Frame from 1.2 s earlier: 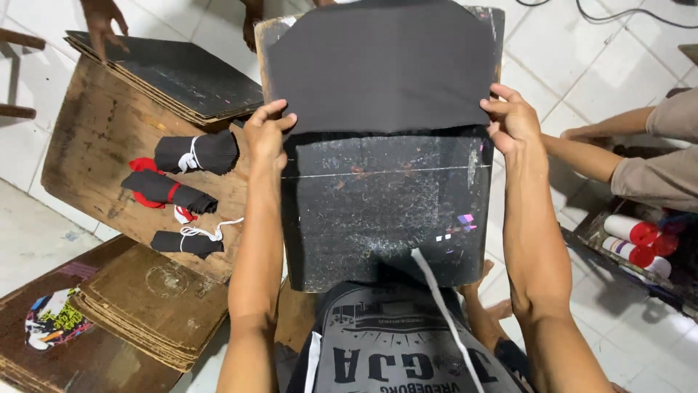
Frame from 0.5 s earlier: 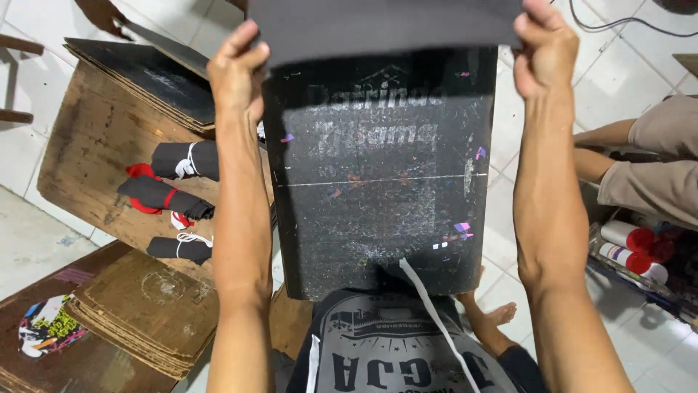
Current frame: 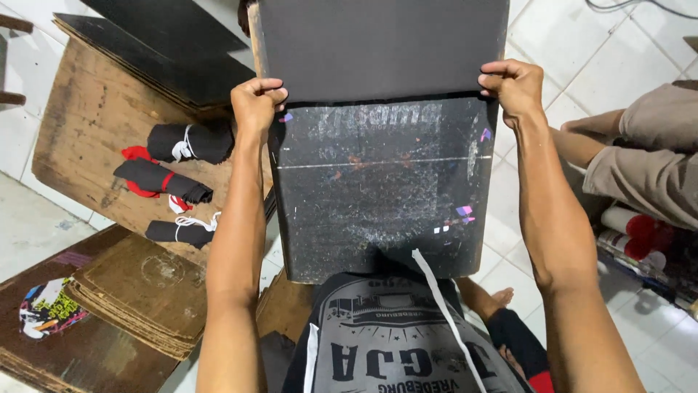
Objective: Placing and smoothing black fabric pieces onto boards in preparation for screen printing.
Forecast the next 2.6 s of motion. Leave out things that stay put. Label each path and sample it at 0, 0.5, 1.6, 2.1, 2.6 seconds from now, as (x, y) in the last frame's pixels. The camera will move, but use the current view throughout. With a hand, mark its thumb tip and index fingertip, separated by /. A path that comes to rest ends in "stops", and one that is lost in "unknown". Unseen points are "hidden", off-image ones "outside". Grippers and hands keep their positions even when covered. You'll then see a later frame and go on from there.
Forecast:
black fabric piece: (382, 46) (381, 90) (380, 102) stops
left hand: (285, 90)/(284, 84) (282, 136)/(279, 128) (281, 149)/(276, 144) (279, 80)/(271, 84) (277, 85)/(258, 94)
right hand: (479, 78)/(482, 69) (475, 129)/(477, 121) (481, 140)/(482, 134) (487, 78)/(490, 71) (497, 77)/(502, 75)

